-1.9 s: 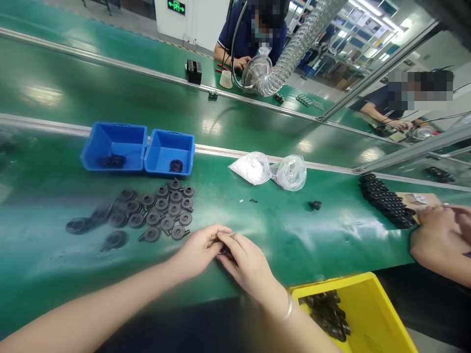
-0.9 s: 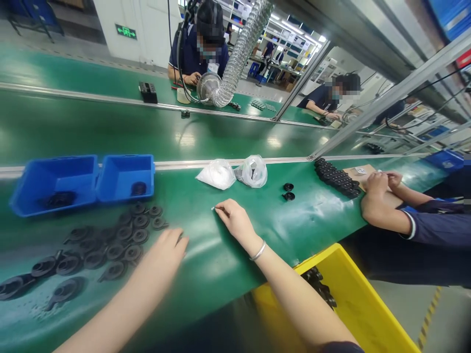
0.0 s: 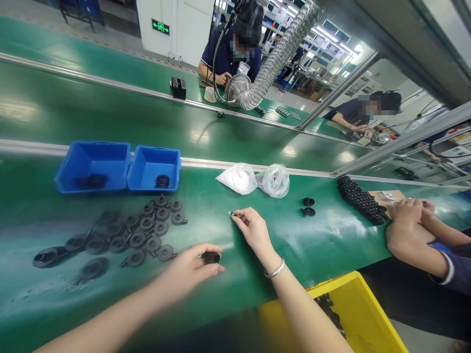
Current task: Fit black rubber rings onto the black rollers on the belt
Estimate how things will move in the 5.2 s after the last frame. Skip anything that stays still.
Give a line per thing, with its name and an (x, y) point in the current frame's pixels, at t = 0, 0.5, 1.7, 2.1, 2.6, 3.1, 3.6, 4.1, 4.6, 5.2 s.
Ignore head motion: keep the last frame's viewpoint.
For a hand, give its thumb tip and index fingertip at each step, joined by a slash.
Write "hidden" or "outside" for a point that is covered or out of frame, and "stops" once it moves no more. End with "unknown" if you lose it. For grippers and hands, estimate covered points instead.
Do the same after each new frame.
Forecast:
black roller: (210, 258) (210, 258) (206, 251) stops
left hand: (223, 266)/(223, 253) (222, 269)/(222, 253) (211, 261)/(216, 244) (218, 259)/(218, 244) (217, 258)/(217, 244) (216, 256)/(216, 243) (217, 256)/(217, 243) (216, 258)/(217, 244) (214, 259)/(216, 243) (211, 258)/(216, 243)
right hand: (235, 216)/(233, 215) (236, 213)/(234, 217) (214, 254)/(207, 253) (250, 213)/(247, 212) (247, 218)/(246, 222) (252, 218)/(250, 222) (252, 234)/(251, 235) (243, 236)/(242, 241) (212, 248)/(207, 249) (215, 264)/(201, 247)

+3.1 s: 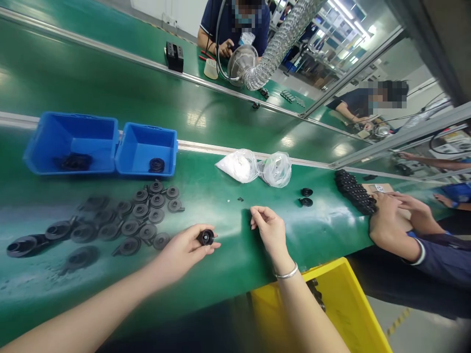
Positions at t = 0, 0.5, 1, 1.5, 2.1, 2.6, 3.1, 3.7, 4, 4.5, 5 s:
black roller: (206, 237) (205, 238) (207, 237) (207, 236) (209, 236) (210, 235) (211, 236) (211, 235) (211, 237) (243, 221) (275, 203)
left hand: (215, 246)/(215, 232) (217, 245)/(216, 232) (216, 248)/(216, 233) (213, 248)/(215, 232) (209, 247)/(214, 232) (209, 247)/(214, 231) (209, 248)/(214, 231) (210, 249)/(214, 231) (212, 249)/(215, 233) (214, 249)/(219, 236) (220, 257)/(224, 245)
right hand: (253, 208)/(250, 211) (252, 223)/(250, 224) (243, 225)/(241, 229) (211, 237)/(206, 238) (213, 253)/(200, 236) (216, 254)/(203, 237) (214, 255)/(201, 236) (216, 254)/(203, 235) (222, 251)/(211, 237) (209, 264)/(204, 243) (290, 193)/(292, 185)

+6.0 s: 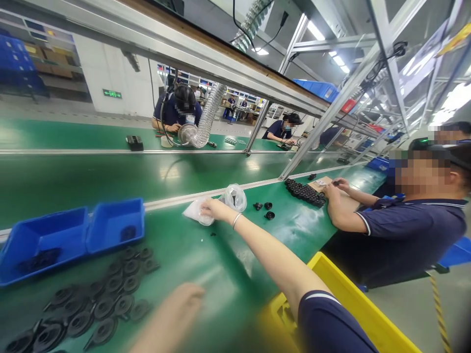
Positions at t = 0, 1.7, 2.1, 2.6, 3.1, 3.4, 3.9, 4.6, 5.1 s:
black roller: (140, 310) (140, 310) (140, 310) (140, 310) (142, 309) (143, 309) (145, 308) (179, 310) (171, 311)
left hand: (200, 301)/(207, 300) (214, 256)/(206, 237) (213, 256)/(206, 238) (215, 255)/(206, 236) (178, 247)/(182, 238) (167, 304)/(172, 290) (144, 307)/(149, 305) (185, 316)/(186, 303) (176, 298)/(179, 293)

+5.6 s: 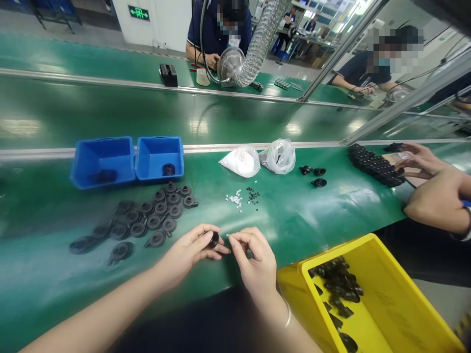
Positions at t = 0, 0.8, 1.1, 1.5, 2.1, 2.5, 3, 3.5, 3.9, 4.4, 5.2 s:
black roller: (212, 239) (216, 241) (216, 242) (216, 241) (216, 240) (216, 239) (216, 238) (218, 240) (217, 244) (278, 215) (321, 177)
black roller: (189, 201) (189, 201) (189, 201) (189, 201) (189, 201) (189, 201) (189, 201) (189, 201) (189, 201) (189, 201) (211, 226)
left hand: (214, 232)/(222, 233) (215, 248)/(226, 233) (221, 250)/(227, 234) (222, 240)/(227, 234) (218, 245)/(225, 232) (216, 244)/(224, 232) (216, 245)/(223, 231) (215, 246)/(223, 230) (217, 242)/(225, 233) (215, 241)/(219, 216) (219, 229)/(221, 216)
right hand: (234, 241)/(230, 241) (221, 250)/(213, 242) (223, 249)/(215, 248) (260, 212)/(258, 212) (222, 250)/(212, 240) (222, 252)/(211, 238) (222, 257)/(211, 235) (223, 259)/(210, 235) (229, 261)/(219, 237) (271, 218)/(277, 211) (242, 210)/(246, 218)

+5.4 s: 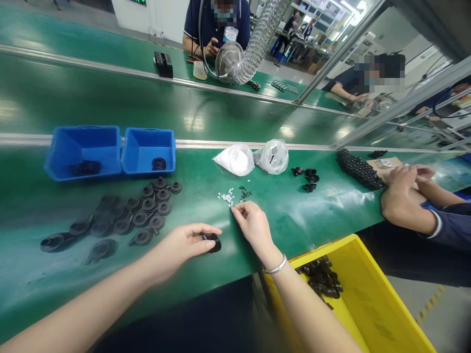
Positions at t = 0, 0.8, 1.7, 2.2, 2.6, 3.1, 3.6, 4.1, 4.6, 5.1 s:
left hand: (218, 242)/(221, 234) (218, 247)/(219, 233) (212, 251)/(219, 233) (219, 248)/(221, 235) (216, 249)/(220, 235) (215, 250)/(220, 233) (212, 249)/(218, 233) (220, 257)/(222, 231) (217, 254)/(220, 232) (216, 253)/(219, 230)
right hand: (234, 207)/(235, 213) (233, 216)/(231, 222) (216, 244)/(209, 242) (249, 204)/(247, 206) (229, 225)/(228, 228) (216, 243)/(210, 241) (219, 256)/(208, 237) (217, 240)/(212, 242) (218, 245)/(209, 238) (221, 256)/(210, 235)

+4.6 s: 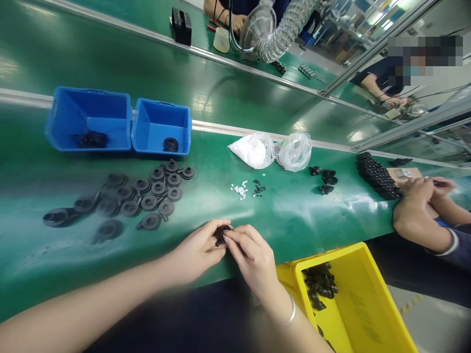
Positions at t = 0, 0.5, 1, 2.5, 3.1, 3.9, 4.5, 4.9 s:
black roller: (222, 234) (224, 233) (225, 232) (262, 212) (325, 175) stops
black roller: (188, 173) (188, 173) (188, 173) (188, 173) (200, 192) (223, 228) stops
left hand: (232, 251)/(234, 227) (230, 249)/(233, 225) (228, 249)/(232, 225) (237, 239)/(239, 211) (196, 182)/(204, 181) (237, 241)/(236, 222) (219, 240)/(228, 222) (221, 241)/(230, 222)
right hand: (231, 240)/(222, 232) (232, 251)/(224, 229) (230, 249)/(224, 227) (266, 221)/(269, 209) (282, 181)/(279, 180) (254, 202)/(251, 208) (226, 236)/(220, 231) (227, 238)/(218, 232)

